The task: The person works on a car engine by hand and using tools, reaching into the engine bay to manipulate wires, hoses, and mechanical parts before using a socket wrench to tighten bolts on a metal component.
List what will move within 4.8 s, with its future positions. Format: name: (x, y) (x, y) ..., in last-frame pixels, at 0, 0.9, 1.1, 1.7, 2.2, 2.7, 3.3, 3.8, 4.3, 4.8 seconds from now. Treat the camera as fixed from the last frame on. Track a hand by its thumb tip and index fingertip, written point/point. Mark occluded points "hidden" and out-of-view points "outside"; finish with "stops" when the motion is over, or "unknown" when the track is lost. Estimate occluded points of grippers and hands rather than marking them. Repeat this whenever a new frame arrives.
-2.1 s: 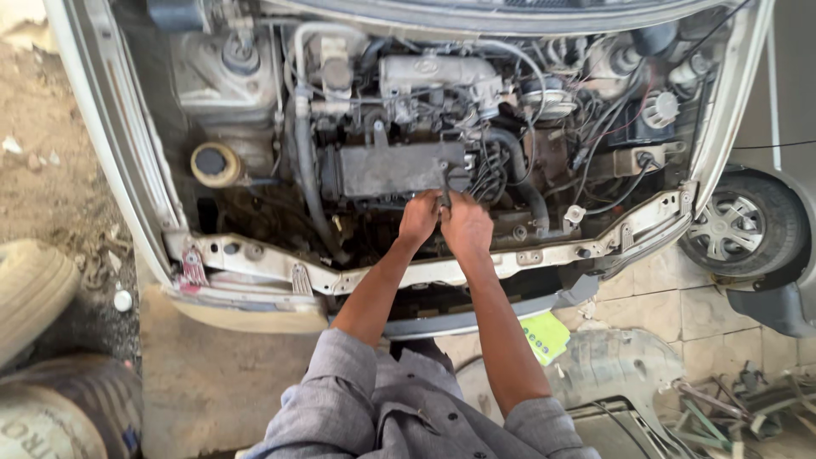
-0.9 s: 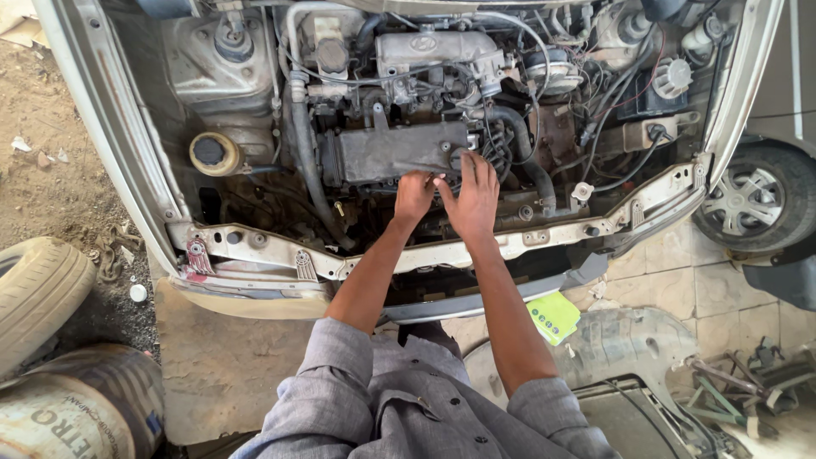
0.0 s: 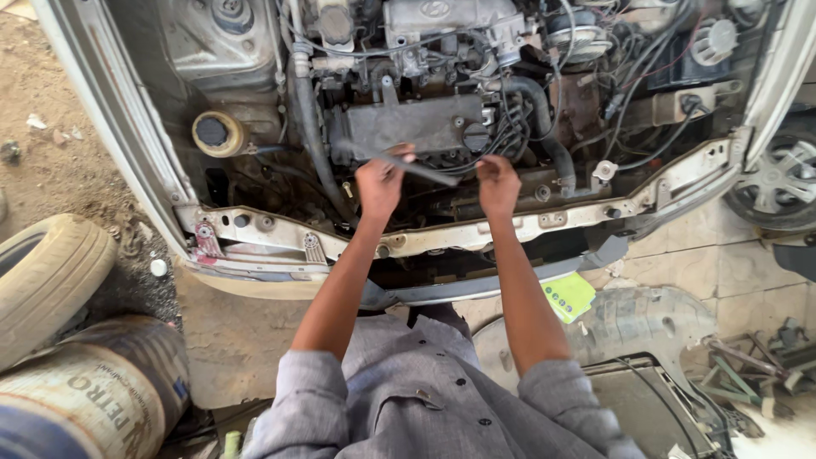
T-handle socket wrench: (408, 170) (368, 235) (370, 235) (376, 230) (378, 232) (380, 234) (381, 236) (383, 235) (387, 232) (373, 222)
left hand: (409, 161)/(410, 151) (380, 230)/(380, 220) (380, 230)/(379, 219) (382, 226)/(380, 216) stops
right hand: (481, 163)/(485, 160) (418, 163)/(426, 164) (416, 167)/(424, 170) outside (418, 55)/(430, 50) (424, 101)/(432, 98) (419, 102)/(432, 95) (393, 92)/(399, 91) outside (370, 235)/(370, 208)

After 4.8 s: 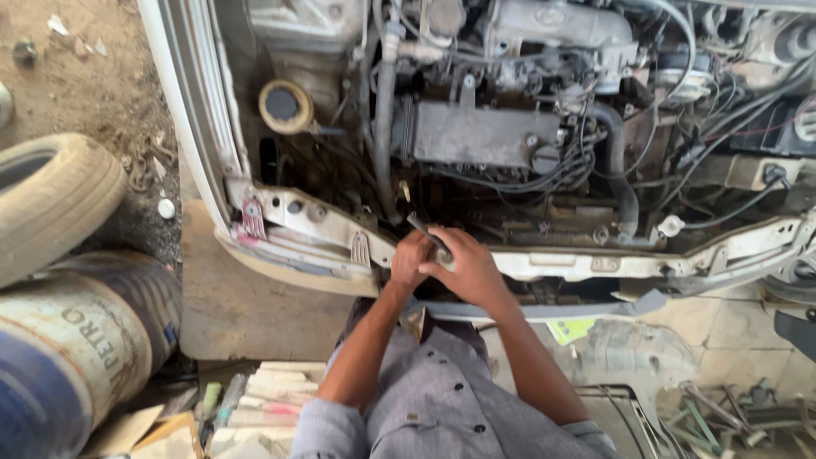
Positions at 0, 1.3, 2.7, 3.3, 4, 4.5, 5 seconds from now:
T-handle socket wrench: (431, 238) (425, 258) (425, 266) stops
left hand: (435, 247)/(440, 231) (431, 237)/(427, 234) (437, 241)/(432, 251) (438, 244)/(431, 257) stops
right hand: (430, 256)/(438, 228) (425, 200)/(424, 192) (413, 152)/(417, 150) outside (418, 115)/(419, 107) (411, 117)/(416, 109) (410, 111)/(407, 103)

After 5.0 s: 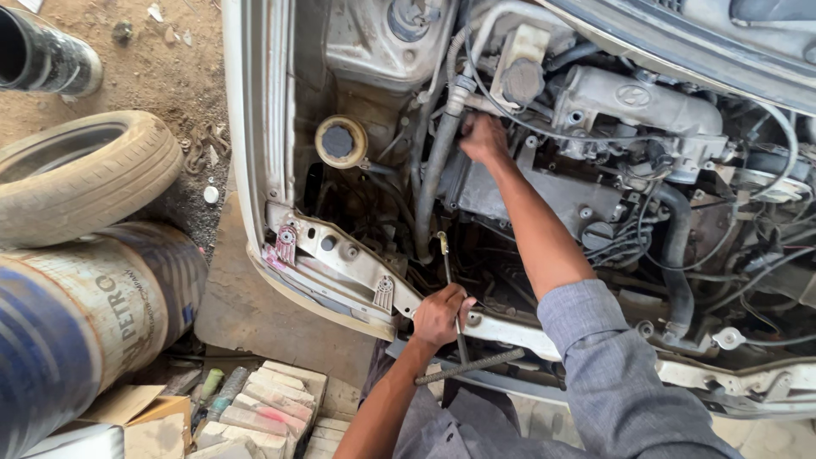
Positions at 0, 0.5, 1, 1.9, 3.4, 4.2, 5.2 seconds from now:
T-handle socket wrench: (456, 321) (458, 319) (459, 320) (460, 326) (462, 314) (631, 368) (739, 268)
left hand: (475, 300)/(462, 307) (475, 297)/(465, 301) (475, 297)/(466, 301) (476, 300)/(470, 304) (479, 291)/(472, 294) (582, 361)/(584, 329) (568, 315)/(548, 324)
right hand: (469, 144)/(467, 136) (482, 157)/(481, 154) (627, 57)/(633, 49) (572, 238)/(612, 209) (528, 335)/(524, 317) (653, 388)/(657, 383) (716, 287)/(717, 283)

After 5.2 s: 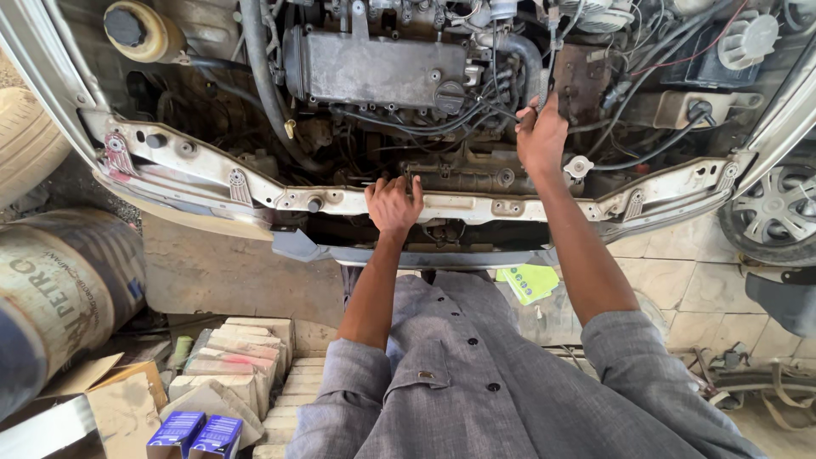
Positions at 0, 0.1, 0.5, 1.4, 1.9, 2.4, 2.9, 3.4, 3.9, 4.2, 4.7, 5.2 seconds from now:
T-handle socket wrench: (546, 83) (546, 85) (506, 65) (467, 84) (513, 62) (524, 121) (493, 207) (460, 239) (449, 253) (438, 258) (431, 257) (479, 232)
left hand: (415, 177)/(404, 192) (415, 177)/(404, 192) (415, 178)/(405, 191) (416, 178)/(406, 187) (414, 179)/(405, 187) (413, 179)/(403, 190) (403, 176)/(395, 165) (376, 168)/(384, 171) (390, 175)/(385, 176) (381, 181)/(378, 181) (366, 187)/(367, 185) (380, 189)/(383, 190)
right hand: (534, 109)/(534, 105) (531, 106)/(533, 102) (507, 81)/(513, 66) (495, 108)/(483, 79) (509, 85)/(515, 73) (528, 126)/(535, 121) (537, 235)/(543, 236) (504, 267)/(511, 266) (492, 287)/(498, 287) (478, 292)/(484, 291) (476, 290)/(488, 278) (536, 285)/(524, 255)

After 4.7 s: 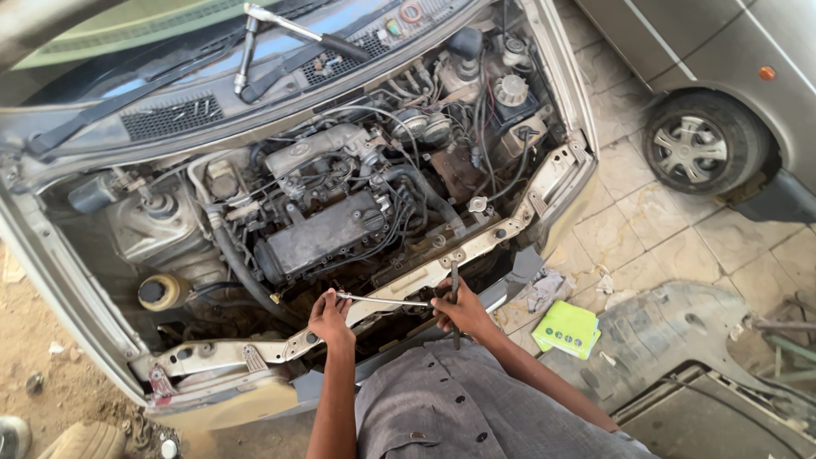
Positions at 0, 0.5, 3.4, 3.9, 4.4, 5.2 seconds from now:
T-handle socket wrench: (395, 302) (413, 264) outside stops
chrome ratchet wrench with extension and black grip: (296, 28) (296, 28) hidden (328, 97) (382, 162) (386, 177)
left hand: (330, 291)/(332, 291) (342, 288)/(345, 288) (401, 285)/(374, 274) stops
right hand: (435, 299)/(440, 289) (457, 261)/(439, 250) unknown

